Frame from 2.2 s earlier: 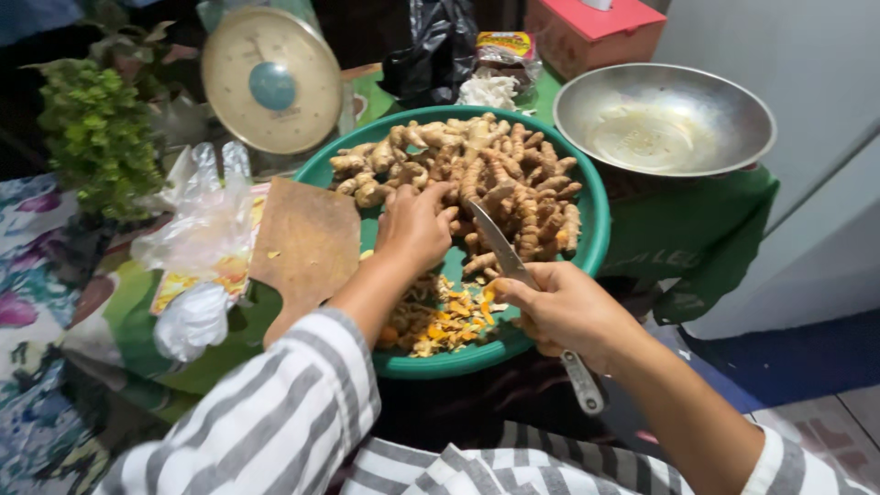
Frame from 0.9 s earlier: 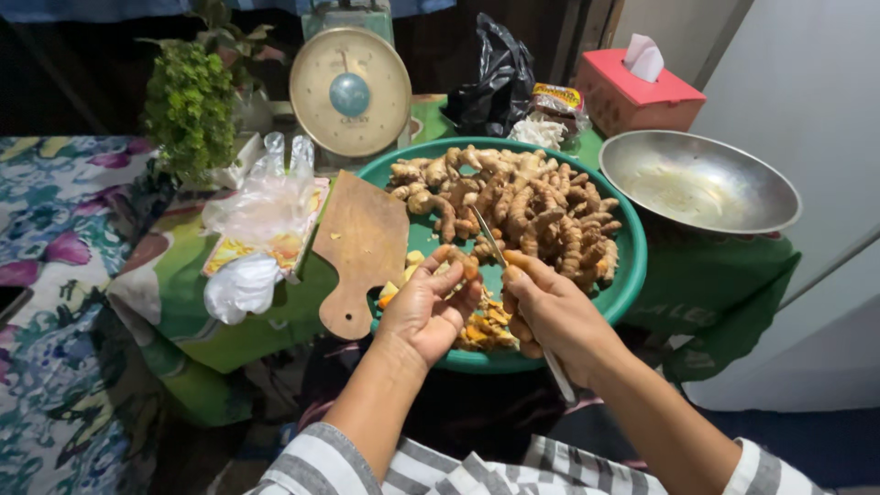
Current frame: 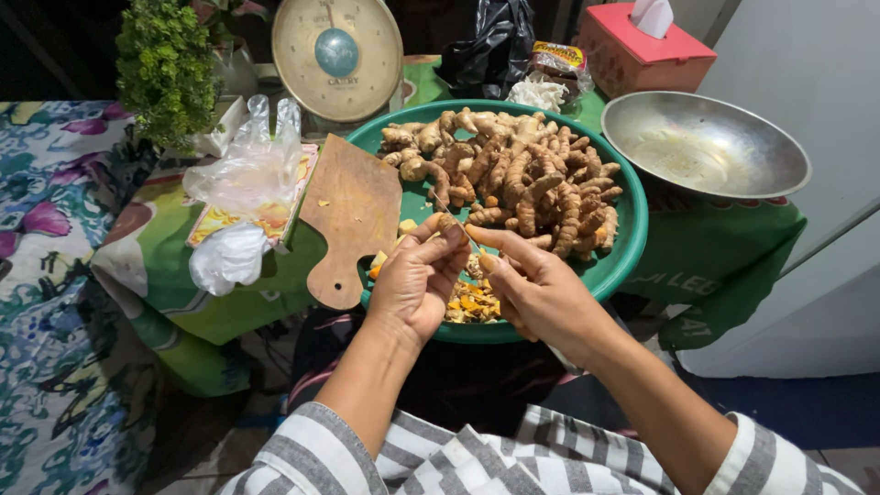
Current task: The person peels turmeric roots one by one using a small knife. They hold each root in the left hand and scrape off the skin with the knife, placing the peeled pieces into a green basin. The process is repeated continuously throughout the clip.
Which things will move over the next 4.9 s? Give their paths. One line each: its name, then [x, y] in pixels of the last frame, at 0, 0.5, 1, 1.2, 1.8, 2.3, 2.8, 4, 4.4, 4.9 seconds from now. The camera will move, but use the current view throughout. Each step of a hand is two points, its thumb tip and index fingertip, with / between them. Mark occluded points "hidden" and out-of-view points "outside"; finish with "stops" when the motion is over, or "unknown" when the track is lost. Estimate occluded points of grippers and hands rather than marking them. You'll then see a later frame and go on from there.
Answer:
small turmeric root: [451, 230] [459, 229] [454, 226] [456, 226] [462, 225] [470, 235] [466, 232] [449, 227] [452, 228] [476, 247]
left hand: [449, 232]/[445, 218] [460, 241]/[453, 218] [448, 237]/[444, 214] [451, 237]/[449, 216] [459, 227]/[461, 212] [468, 238]/[472, 227] [461, 230]/[463, 220] [446, 231]/[436, 215] [450, 229]/[439, 213] [474, 244]/[472, 227]

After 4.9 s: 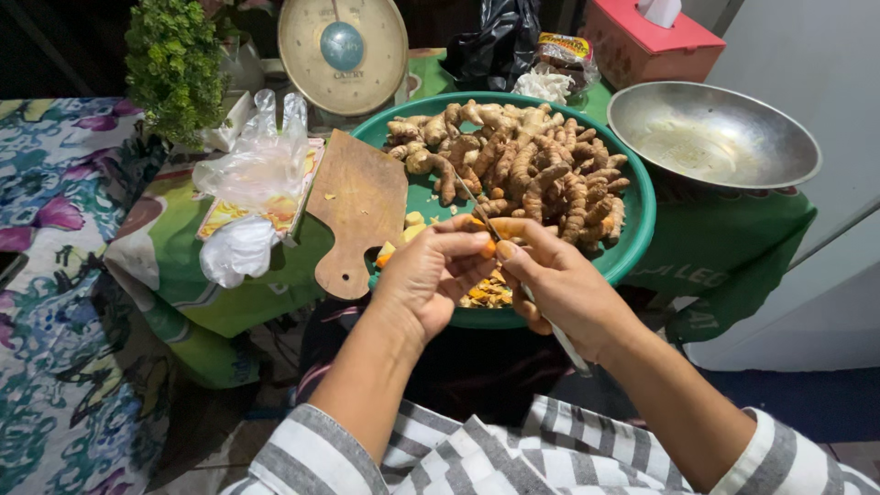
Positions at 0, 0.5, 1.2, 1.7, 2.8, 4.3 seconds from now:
small steel knife: [495, 237] [499, 240] [493, 243] [496, 247] [501, 242] [481, 249]
left hand: [480, 237]/[478, 220] [476, 234]/[470, 219] [482, 248]/[478, 233] [474, 248]/[474, 229] [481, 244]/[481, 229] [455, 231]/[457, 229]
right hand: [504, 245]/[484, 234] [509, 253]/[489, 229] [501, 250]/[492, 248] [508, 257]/[486, 234] [515, 250]/[491, 232] [481, 261]/[476, 226]

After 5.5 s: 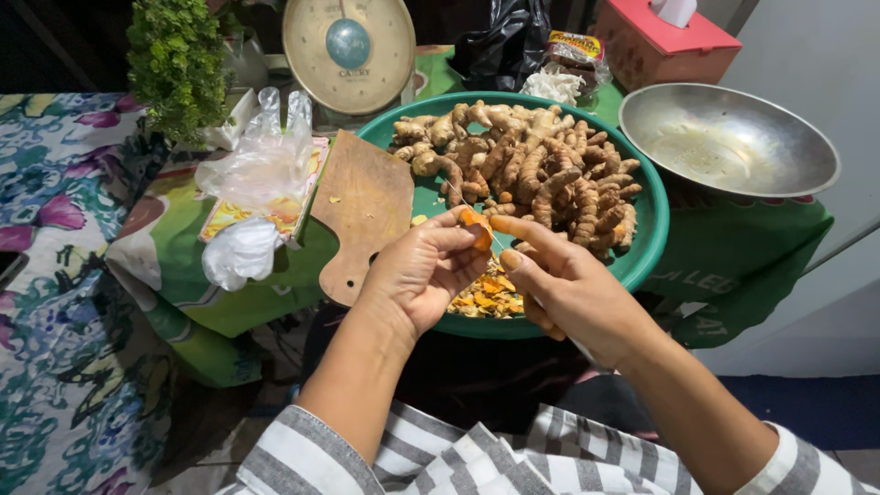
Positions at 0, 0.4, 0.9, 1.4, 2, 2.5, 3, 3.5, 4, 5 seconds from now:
small steel knife: [496, 243] [502, 242] [503, 242] [504, 231] [503, 242] [502, 242] [523, 236] [492, 249] stops
small turmeric root: [477, 230] [481, 233] [483, 237] [495, 251] [480, 240] [480, 245] [492, 245] [462, 226] [476, 228] [485, 253]
left hand: [469, 232]/[470, 212] [477, 232]/[480, 215] [477, 234]/[483, 217] [490, 244]/[491, 228] [473, 232]/[488, 211] [474, 235]/[491, 216] [480, 236]/[491, 220] [451, 234]/[451, 217] [462, 225]/[466, 226] [472, 246]/[476, 233]
right hand: [508, 258]/[489, 222] [511, 253]/[494, 233] [512, 251]/[493, 231] [513, 238]/[504, 242] [510, 256]/[490, 219] [514, 253]/[490, 228] [537, 234]/[524, 247] [501, 266]/[487, 237] [491, 261]/[491, 227] [495, 254]/[491, 247]

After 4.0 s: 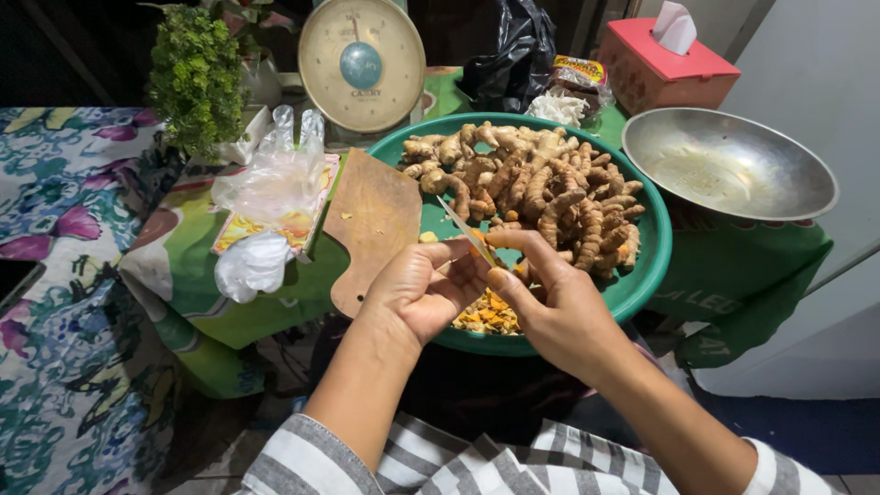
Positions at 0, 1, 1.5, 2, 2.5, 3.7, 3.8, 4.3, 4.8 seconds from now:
small steel knife: [491, 264] [492, 259] [496, 258] [500, 260] [503, 259] [491, 263] [495, 261] [499, 258] [507, 252]
small turmeric root: [476, 242] [484, 267] [485, 264] [482, 261] [483, 262] [475, 252] [480, 256] stops
left hand: [462, 239]/[466, 240] [472, 260]/[476, 247] [476, 259]/[484, 242] [469, 256]/[481, 238] [470, 257]/[485, 238] [467, 249]/[471, 234] [473, 251]/[474, 237] [474, 247]/[481, 231] [480, 250]/[487, 234]
right hand: [490, 276]/[491, 242] [495, 269]/[490, 262] [501, 268]/[491, 260] [511, 270]/[491, 245] [512, 266]/[488, 244] [500, 275]/[484, 248] [500, 270]/[489, 251] [509, 268]/[492, 249] [518, 262]/[495, 241]

